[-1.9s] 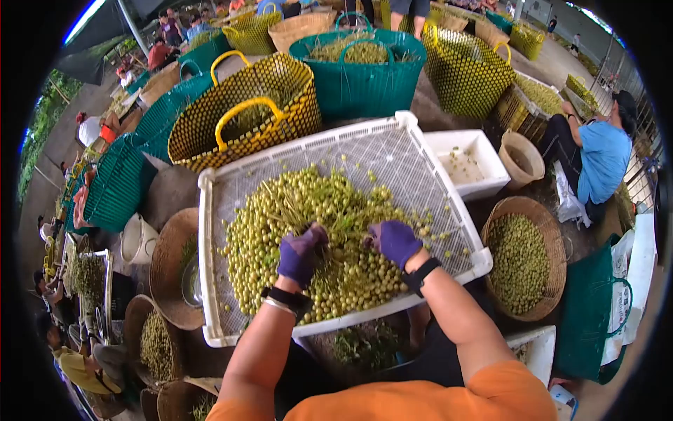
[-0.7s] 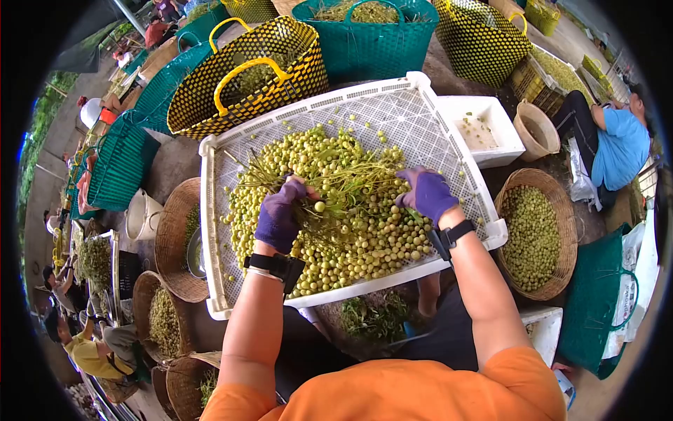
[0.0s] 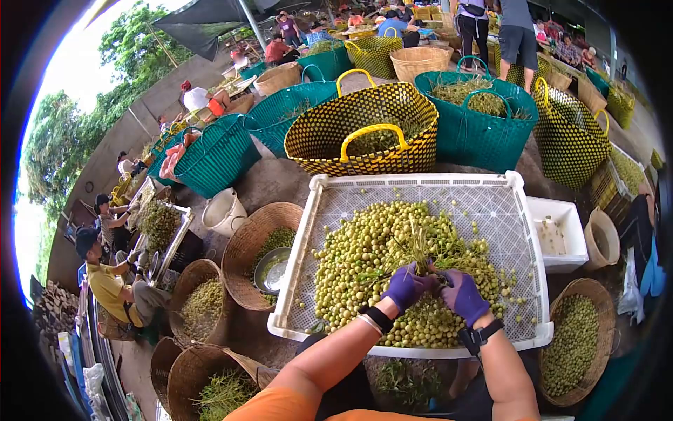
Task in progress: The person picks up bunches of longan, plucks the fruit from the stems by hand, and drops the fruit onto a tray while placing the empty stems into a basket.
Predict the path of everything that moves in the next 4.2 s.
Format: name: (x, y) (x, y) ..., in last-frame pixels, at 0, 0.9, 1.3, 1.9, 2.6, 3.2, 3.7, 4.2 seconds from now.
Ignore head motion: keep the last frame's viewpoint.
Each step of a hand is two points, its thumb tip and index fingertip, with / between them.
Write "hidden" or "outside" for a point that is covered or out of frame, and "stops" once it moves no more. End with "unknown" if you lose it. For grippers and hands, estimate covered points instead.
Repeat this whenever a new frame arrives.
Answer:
bunch of longan stems: (425, 269) (422, 274) (423, 265) (420, 264) (413, 263) (412, 255) (426, 264) (405, 256)
left hand: (431, 274)/(430, 272) (419, 266)/(425, 266) (427, 270)/(426, 268) (429, 268)/(428, 271) (423, 266)/(422, 267) (414, 254)/(417, 252) (433, 269)/(429, 258) (415, 257)/(415, 255)
right hand: (436, 288)/(436, 276) (455, 284)/(456, 279) (453, 285)/(453, 278) (452, 286)/(453, 280) (454, 288)/(459, 269) (452, 283)/(449, 277) (440, 288)/(444, 280) (443, 295)/(446, 278)

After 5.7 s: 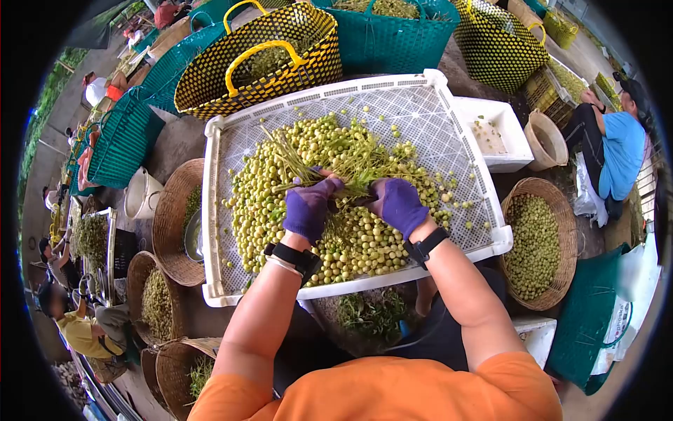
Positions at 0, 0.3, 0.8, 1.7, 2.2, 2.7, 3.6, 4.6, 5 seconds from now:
bunch of longan stems: (319, 183) (312, 184) (307, 183) (299, 183) (291, 182) (312, 180) (296, 188) (301, 187) (315, 184)
small leafy longan sprig: hidden hidden hidden hidden hidden hidden (379, 148) (437, 127) hidden
left hand: (336, 179)/(335, 179) (326, 176)/(326, 176) (319, 173)/(319, 172) (296, 167)/(305, 170) (284, 166)/(289, 166) (316, 172)/(321, 172) (316, 183)/(323, 170) (298, 165)/(308, 176) (333, 179)/(334, 180)
right hand: (364, 201)/(367, 192) (380, 201)/(375, 189) (379, 200)/(380, 190) (407, 188)/(405, 187) (422, 172)/(410, 157) (358, 206)/(360, 199) (391, 157)/(389, 136) (430, 132)/(429, 114) (364, 184)/(359, 150)

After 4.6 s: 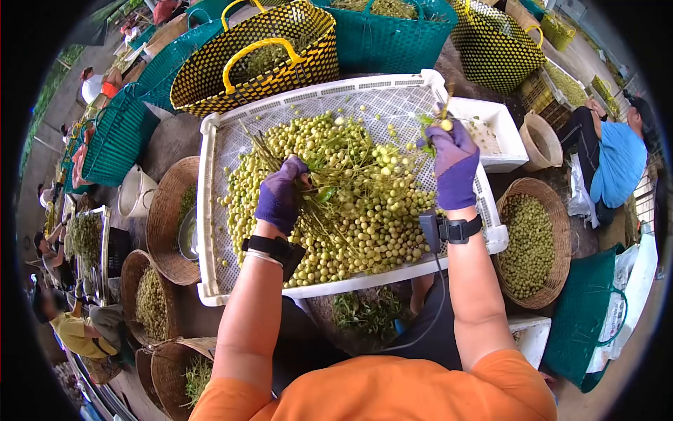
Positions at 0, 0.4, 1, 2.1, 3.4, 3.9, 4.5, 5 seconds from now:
bunch of longan stems: (299, 184) (313, 182) (319, 182) (314, 175) (326, 196) (327, 191) (319, 188) (319, 189)
left hand: (296, 162)/(306, 174) (332, 176)/(332, 178) (307, 169)/(336, 170) (334, 179)/(336, 181) (334, 199)/(335, 196) (340, 188)/(342, 188) (330, 177)/(332, 190) (322, 173)/(323, 180)
right hand: (428, 132)/(428, 113) (362, 182)/(358, 148) (352, 198)/(353, 182) (371, 167)/(369, 162) (358, 217)/(353, 193) (365, 203)/(365, 192) (363, 195)/(362, 188) (382, 190)/(386, 189)

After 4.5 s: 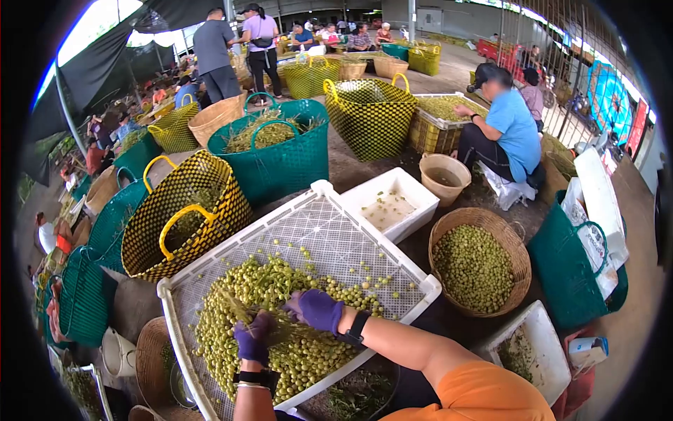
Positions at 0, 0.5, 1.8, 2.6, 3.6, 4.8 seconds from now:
bunch of longan stems: (258, 323) (259, 323) (254, 326) (241, 324) (246, 323) (235, 319)
left hand: (262, 312)/(267, 321) (256, 311)/(258, 316) (262, 316)/(263, 319) (248, 312)/(251, 319) (259, 314)/(254, 312) (239, 311)/(246, 315)
right hand: (294, 316)/(291, 311) (309, 304)/(313, 302) (295, 315)/(286, 306) (310, 310)/(301, 295) (298, 318)/(298, 311) (307, 306)/(302, 303)

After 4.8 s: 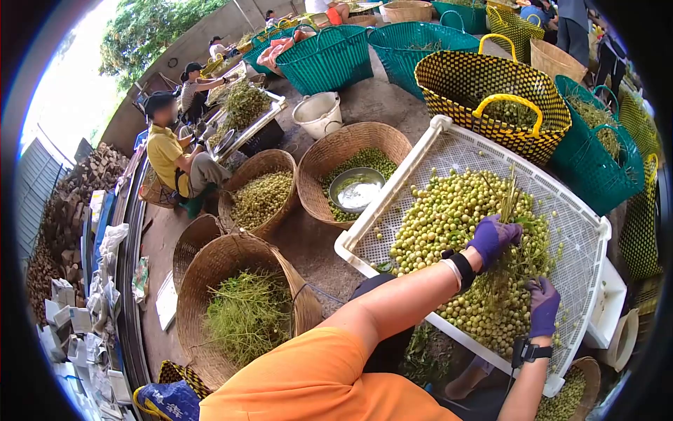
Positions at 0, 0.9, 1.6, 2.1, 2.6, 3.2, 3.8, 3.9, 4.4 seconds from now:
bunch of longan stems: (507, 229) (501, 226) (513, 245) (507, 234) (505, 234) (510, 248) (517, 247) (518, 254) (505, 249)
left hand: (519, 231)/(516, 239) (507, 215)/(507, 225) (526, 243)/(523, 244) (520, 241)/(519, 238) (514, 231)/(514, 241) (522, 254)/(521, 260) (524, 261)/(524, 263) (525, 268)/(525, 269) (515, 251)/(514, 252)
right hand: (532, 287)/(531, 280) (534, 296)/(540, 284) (520, 286)/(526, 271) (522, 283)/(528, 265) (520, 288)/(530, 272) (527, 285)/(527, 272) (528, 286)/(547, 261) (517, 290)/(531, 264) (515, 286)/(525, 276)

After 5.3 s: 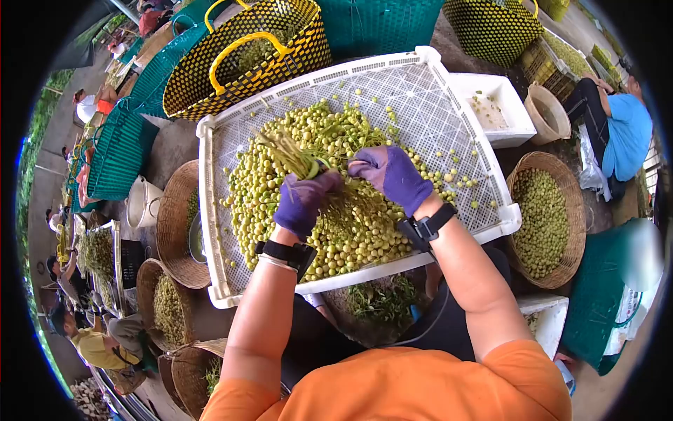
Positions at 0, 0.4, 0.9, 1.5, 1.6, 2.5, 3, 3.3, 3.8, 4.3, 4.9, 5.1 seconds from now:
bunch of longan stems: (318, 179) (302, 174) (317, 181) (315, 181) (314, 184) (297, 176) (311, 174) (304, 175) (286, 175) (292, 174) (280, 174) (263, 173)
left hand: (332, 175)/(335, 180) (316, 179)/(322, 178) (328, 178)/(332, 178) (330, 175)/(327, 173) (331, 175)/(326, 175) (317, 170)/(313, 169) (330, 167)/(332, 169) (325, 169)/(322, 171) (304, 165)/(307, 165) (306, 163)/(311, 167) (295, 164)/(297, 166) (274, 162)/(280, 168)
right hand: (356, 167)/(351, 164) (357, 180)/(351, 156) (357, 200)/(352, 188) (360, 195)/(361, 185) (365, 192)/(361, 183) (377, 192)/(372, 177) (346, 202)/(343, 176) (362, 187)/(367, 178) (378, 185)/(374, 172) (394, 187)/(389, 176) (408, 177)/(410, 169) (409, 174)/(411, 162)

